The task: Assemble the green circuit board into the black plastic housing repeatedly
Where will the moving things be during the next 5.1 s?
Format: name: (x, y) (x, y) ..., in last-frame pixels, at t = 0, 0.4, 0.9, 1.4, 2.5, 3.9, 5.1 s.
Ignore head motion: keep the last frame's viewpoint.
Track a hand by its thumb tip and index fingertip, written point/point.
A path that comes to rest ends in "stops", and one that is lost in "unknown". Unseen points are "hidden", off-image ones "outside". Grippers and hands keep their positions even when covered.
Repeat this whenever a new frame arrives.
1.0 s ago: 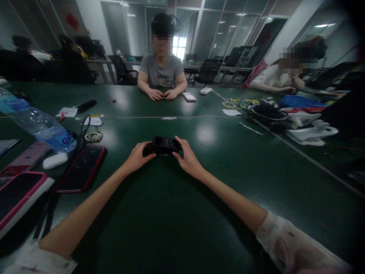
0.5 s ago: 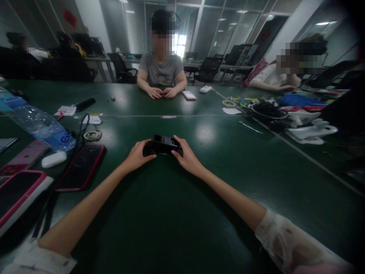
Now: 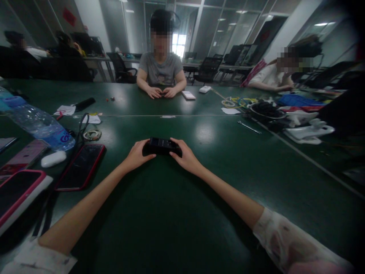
black plastic housing: (163, 145) (163, 146) (163, 145) (163, 145) (163, 146) (179, 139) (167, 140)
right hand: (173, 153)/(170, 138) (172, 154)/(171, 140) (172, 154)/(172, 140) (173, 153)/(172, 140) (171, 154)/(172, 140) (182, 147)/(187, 137) (175, 149)/(177, 134)

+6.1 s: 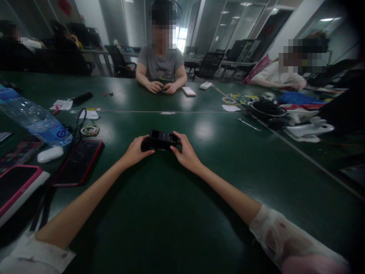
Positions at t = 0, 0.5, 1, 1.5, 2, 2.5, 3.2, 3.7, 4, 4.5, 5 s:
black plastic housing: (164, 139) (161, 142) (161, 142) (163, 141) (164, 141) (165, 138) (179, 133) (178, 136) (178, 136) (176, 137) (178, 131)
right hand: (173, 147)/(172, 132) (170, 151)/(170, 135) (170, 152)/(170, 136) (170, 150)/(172, 137) (170, 150)/(172, 136) (171, 147)/(174, 134) (181, 142)/(187, 133) (179, 144)/(188, 130) (180, 144)/(185, 133) (178, 145)/(182, 135) (181, 139)/(188, 128)

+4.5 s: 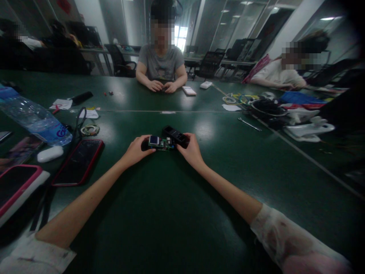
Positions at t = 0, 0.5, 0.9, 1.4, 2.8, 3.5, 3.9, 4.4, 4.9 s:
black plastic housing: (176, 136) (179, 130) (167, 136) (164, 139) stops
right hand: (178, 145)/(183, 135) (182, 139)/(188, 128) (175, 144)/(177, 129) (174, 147)/(172, 132) (169, 153)/(171, 137) (170, 151)/(172, 138) stops

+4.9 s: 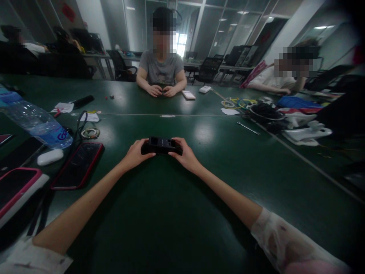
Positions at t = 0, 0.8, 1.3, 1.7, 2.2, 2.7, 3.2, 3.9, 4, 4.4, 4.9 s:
black plastic housing: (163, 145) (165, 143) (178, 132) (178, 138) (175, 139) (175, 139) (175, 140) (178, 133) (175, 135) (165, 141) (164, 143)
right hand: (170, 153)/(172, 140) (171, 151)/(174, 137) (180, 143)/(189, 133) (179, 145)/(187, 136) (177, 148)/(184, 139) (177, 149)/(184, 138) (178, 148)/(183, 138) (180, 143)/(186, 133) (179, 144)/(185, 132) (173, 149)/(175, 135) (173, 150)/(172, 136)

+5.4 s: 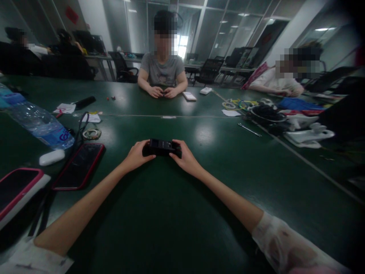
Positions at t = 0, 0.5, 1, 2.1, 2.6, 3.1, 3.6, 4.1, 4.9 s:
black plastic housing: (163, 147) (163, 147) (164, 146) (163, 147) (167, 145) (179, 137) (177, 141) (176, 141) (178, 139)
right hand: (172, 155)/(172, 141) (171, 155)/(173, 142) (171, 155)/(173, 142) (171, 155)/(173, 139) (172, 154)/(175, 140) (180, 145)/(189, 137) (179, 149)/(185, 140) (178, 150)/(183, 140) (181, 146)/(187, 136)

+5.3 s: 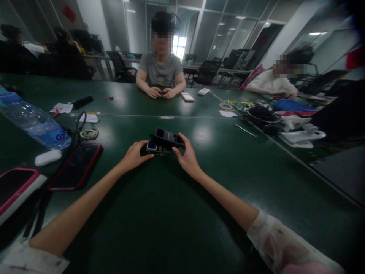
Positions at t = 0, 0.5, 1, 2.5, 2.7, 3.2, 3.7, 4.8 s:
black plastic housing: (167, 139) (161, 145) (160, 148) (161, 147) (160, 147) (164, 143) (175, 140) (172, 141)
right hand: (173, 148)/(178, 134) (170, 153)/(170, 138) (169, 155)/(169, 141) (168, 155)/(169, 142) (168, 155)/(169, 142) (170, 152)/(173, 139) (178, 146)/(184, 137) (175, 150)/(180, 138)

